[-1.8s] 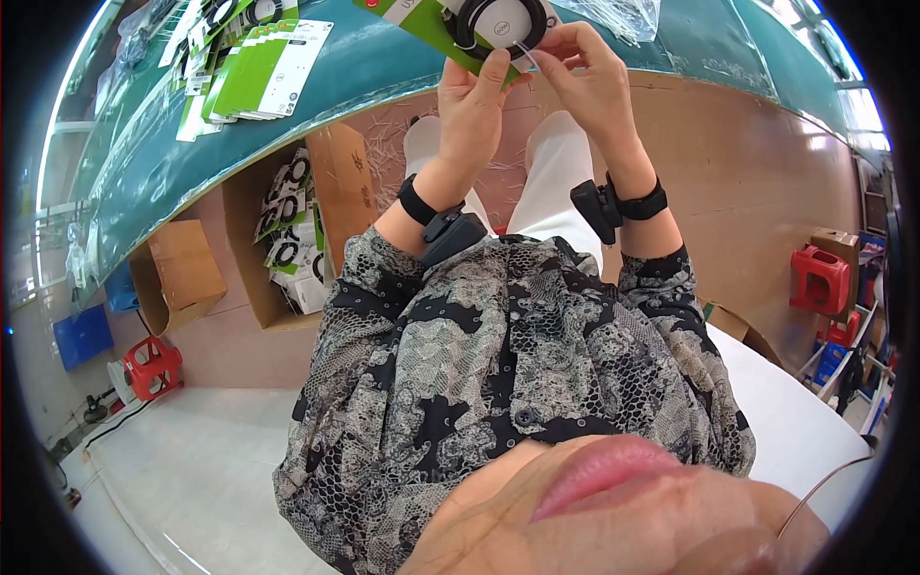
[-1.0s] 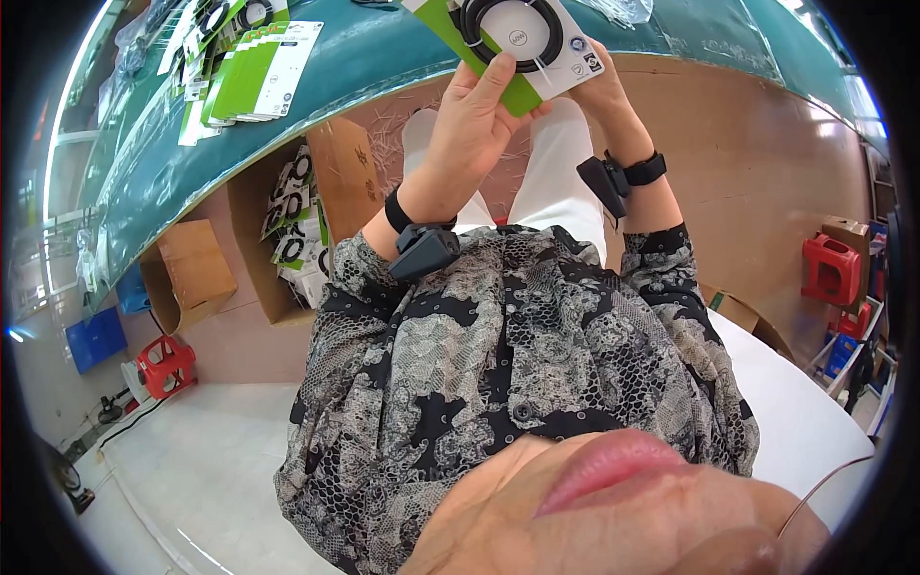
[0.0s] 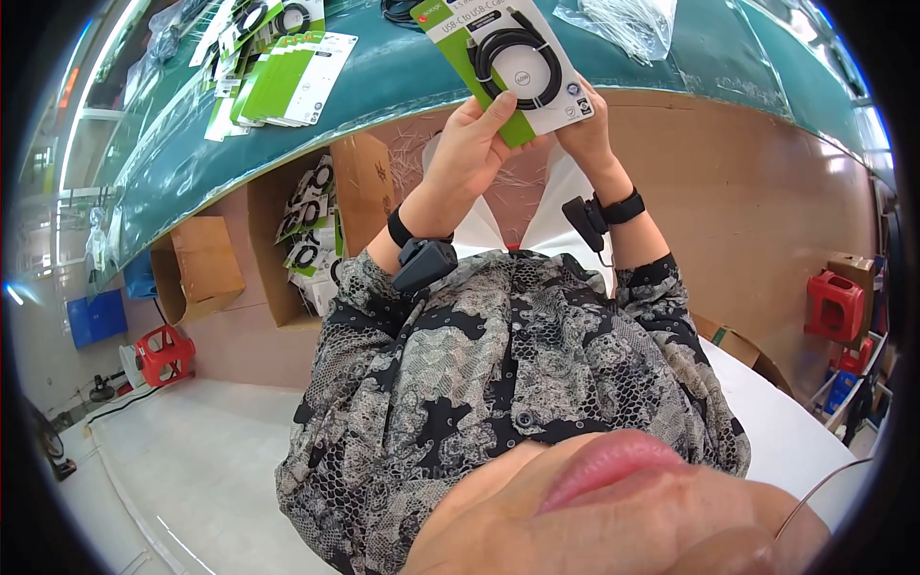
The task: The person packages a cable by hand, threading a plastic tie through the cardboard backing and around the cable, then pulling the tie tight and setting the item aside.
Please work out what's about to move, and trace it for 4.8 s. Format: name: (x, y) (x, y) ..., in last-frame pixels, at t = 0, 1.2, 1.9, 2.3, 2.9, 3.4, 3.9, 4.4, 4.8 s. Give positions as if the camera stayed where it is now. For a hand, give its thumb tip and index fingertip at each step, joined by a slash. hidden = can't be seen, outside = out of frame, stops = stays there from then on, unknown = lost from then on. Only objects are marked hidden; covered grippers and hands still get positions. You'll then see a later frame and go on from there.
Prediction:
green and white card with coiled black cable attached: (505, 59) (490, 73) (502, 103) (484, 97) (470, 90) (465, 92) (446, 77) (416, 40) (373, 9)
left hand: (501, 93)/(518, 86) (494, 93)/(484, 84) (503, 123)/(496, 101) (482, 116)/(481, 96) (464, 111)/(462, 89) (453, 95)/(458, 82) (435, 86)/(440, 73) (410, 61)/(411, 47) (367, 37)/(365, 20)
right hand: (543, 99)/(541, 76) (506, 49)/(504, 14) (481, 97)/(467, 55) (542, 45)/(526, 30) (491, 64)/(482, 53) (473, 72)/(457, 47) (497, 69)/(472, 15) (507, 34)/outside (475, 3)/outside

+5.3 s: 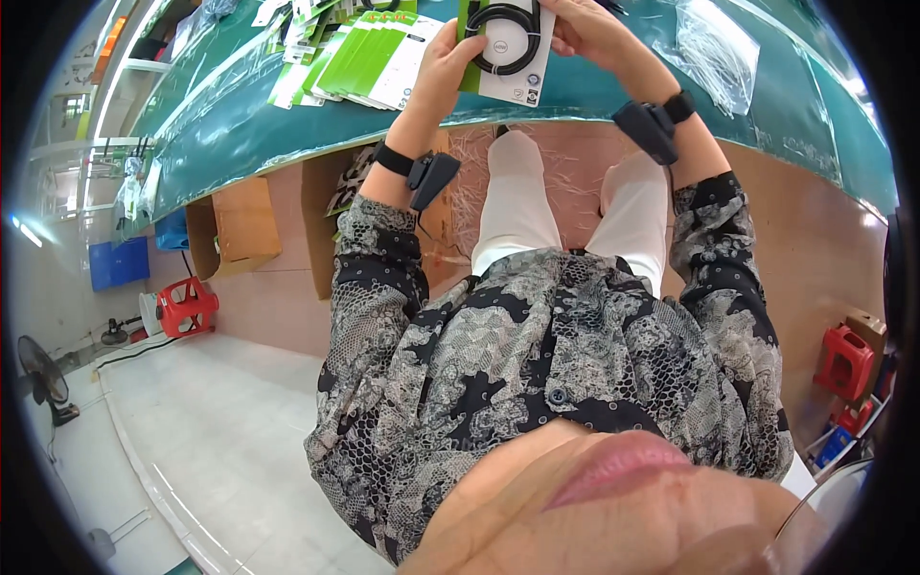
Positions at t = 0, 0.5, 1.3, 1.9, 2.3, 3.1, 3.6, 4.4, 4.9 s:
green and white card with coiled black cable attached: (506, 33) (519, 30) (511, 39) (511, 36) (519, 45) (549, 66) (554, 73) (567, 104) (578, 111)
left hand: (479, 38)/(484, 24) (474, 38)/(512, 37) (510, 55)/(514, 46) (513, 55)/(515, 53) (494, 57)/(504, 57) (547, 102)/(536, 66) (558, 104)/(543, 78) (559, 112)/(549, 99) (569, 127)/(555, 107)
right hand: outside/(535, 9) outside (542, 64)/(538, 52) (541, 62)/(539, 41) (584, 42)/(574, 16) (600, 61)/(611, 55) (599, 64)/(602, 58) (565, 77)/(566, 71) (566, 79)/(566, 71)

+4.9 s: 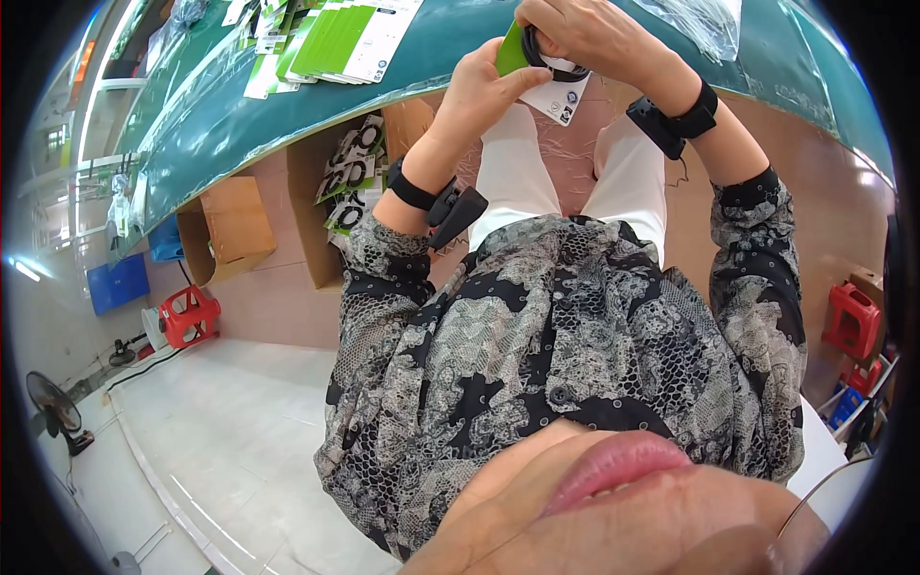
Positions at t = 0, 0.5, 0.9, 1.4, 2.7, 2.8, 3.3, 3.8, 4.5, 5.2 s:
green and white card with coiled black cable attached: (552, 57) (521, 23) (551, 31) (518, 15) (517, 34) (516, 33) (523, 24) (523, 23) (519, 34) (482, 6)
left hand: (545, 75)/(528, 59) (503, 61)/(496, 37) (529, 67)/(523, 43) (523, 58)/(517, 43) (497, 48)/(514, 54) (496, 48)/(512, 55) (508, 34)/(518, 40) (520, 46)/(522, 40) (493, 24)/(509, 35) (466, 13)/(477, 10)
right hand: (534, 24)/(533, 15) outside (575, 23)/(560, 13) outside outside outside (551, 12)/outside (542, 22)/outside (540, 52)/outside (535, 16)/outside

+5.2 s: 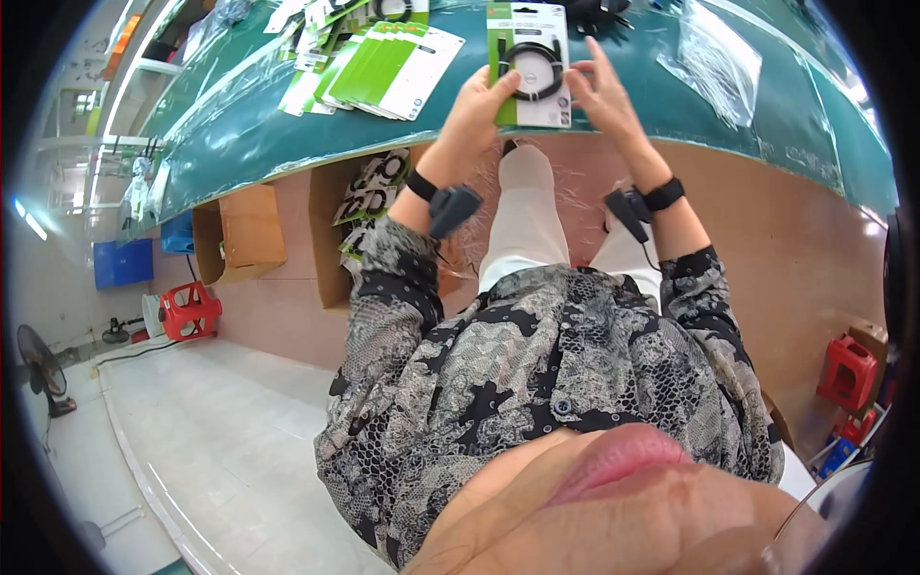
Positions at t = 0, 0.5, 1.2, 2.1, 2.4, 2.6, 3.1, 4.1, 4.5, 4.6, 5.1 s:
green and white card with coiled black cable attached: (528, 65) outside (403, 2) (403, 2) (403, 2) (403, 2) (403, 2) hidden hidden hidden hidden
coiled black USB cable: hidden (512, 22) (511, 53) (622, 137) (603, 113) (609, 123) (610, 140) (612, 122) (595, 119) (592, 114) (580, 118)
green and white cardboard backing card: (407, 72) (407, 72) (407, 72) (407, 72) (407, 72) (407, 72) (407, 72) (576, 131) (573, 127) (570, 122) (577, 129)
left hand: (509, 66)/(519, 63) outside (524, 78)/(526, 42) (590, 127)/(602, 142) (589, 119)/(598, 126) (595, 128)/(604, 135) (598, 138)/(606, 136) (569, 175)/(567, 133) (566, 142)/(577, 137) (561, 135)/(569, 129) (571, 133)/(574, 132)
right hand: (571, 75)/(590, 40) (615, 86)/(611, 69) (611, 79)/(605, 69) (635, 121)/(635, 101) (641, 153)/(638, 121) (646, 153)/(641, 124) (643, 164)/(622, 135) (615, 141)/(629, 111) (609, 136)/(619, 99) (620, 133)/(634, 100) (598, 141)/(592, 132)

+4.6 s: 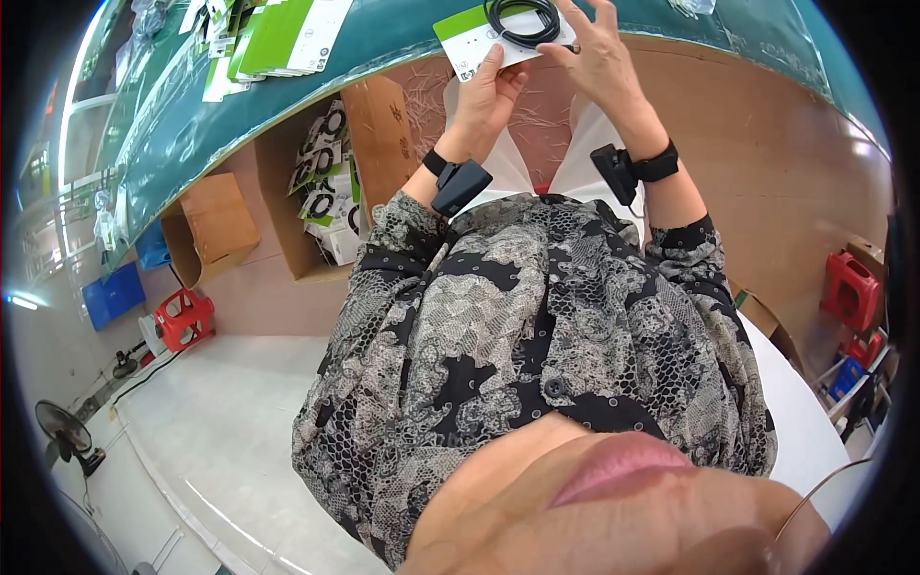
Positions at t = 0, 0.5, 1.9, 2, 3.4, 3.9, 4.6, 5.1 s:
coiled black USB cable: (522, 17) (504, 22) (508, 15) (506, 15) (481, 4) (513, 3) outside outside
green and white cardboard backing card: (500, 32) (506, 35) (522, 27) (521, 27) (493, 16) (558, 19) (525, 6) outside
white plastic tie: hidden hidden hidden (664, 23) (539, 52) (511, 38) (537, 24) (561, 57)
left hand: (491, 47)/(501, 39) (500, 42)/(504, 40) (500, 40)/(501, 43) (498, 36)/(500, 38) (476, 19)/(491, 29) (511, 20)/(529, 21) (523, 26)/(511, 6) (535, 21)/outside
right hand: (551, 28)/outside (531, 43)/(521, 34) outside/(670, 6) (674, 9)/(667, 14) (585, 71)/(584, 58) (556, 65)/(565, 48) (552, 46)/(551, 29) (568, 51)/(569, 44)

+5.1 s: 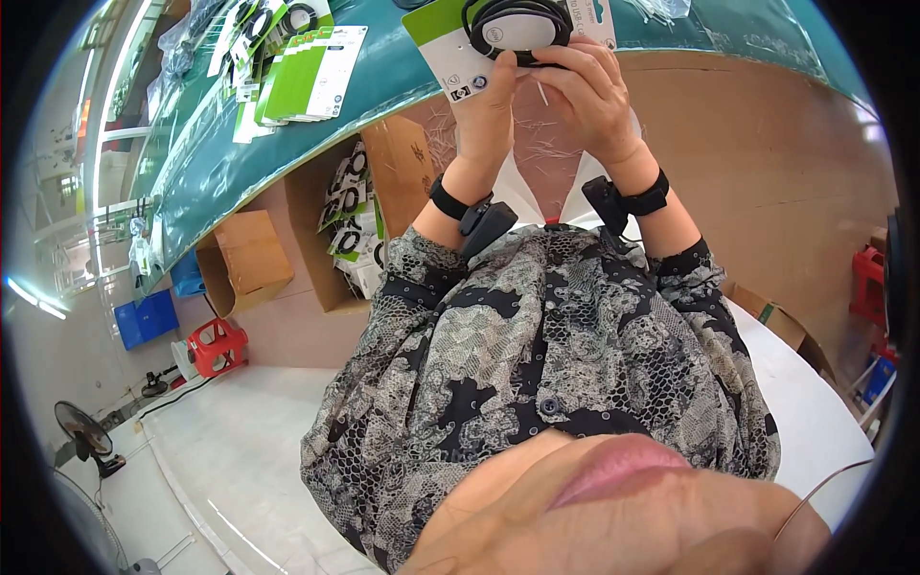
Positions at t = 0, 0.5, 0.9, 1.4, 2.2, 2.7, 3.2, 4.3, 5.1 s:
coiled black USB cable: (517, 27) (591, 89) (644, 114) (665, 188) (585, 51) (563, 24) (557, 21) (593, 49) (563, 53)
green and white cardboard backing card: (506, 33) (559, 74) (592, 93) (611, 122) (557, 44) (547, 30) (534, 26) (558, 45) (574, 60)
white plastic tie: (539, 86) hidden hidden hidden (584, 82) (573, 59) (569, 42) hidden (574, 88)
left hand: (510, 56)/(495, 37) (542, 83)/(537, 71) (556, 90)/(564, 72) (557, 99)/(576, 91) (557, 73)/(546, 59) (557, 44)/(546, 32) (548, 45)/(538, 35) (554, 65)/(547, 52) (556, 77)/(559, 51)
right hand: (545, 79)/(542, 73) (556, 110)/(549, 90) (556, 127)/(557, 90) (562, 113)/(566, 74) (593, 99)/(591, 75) (596, 48)/(602, 31) (593, 57)/(595, 44) (582, 65)/(584, 52) (588, 79)/(598, 58)

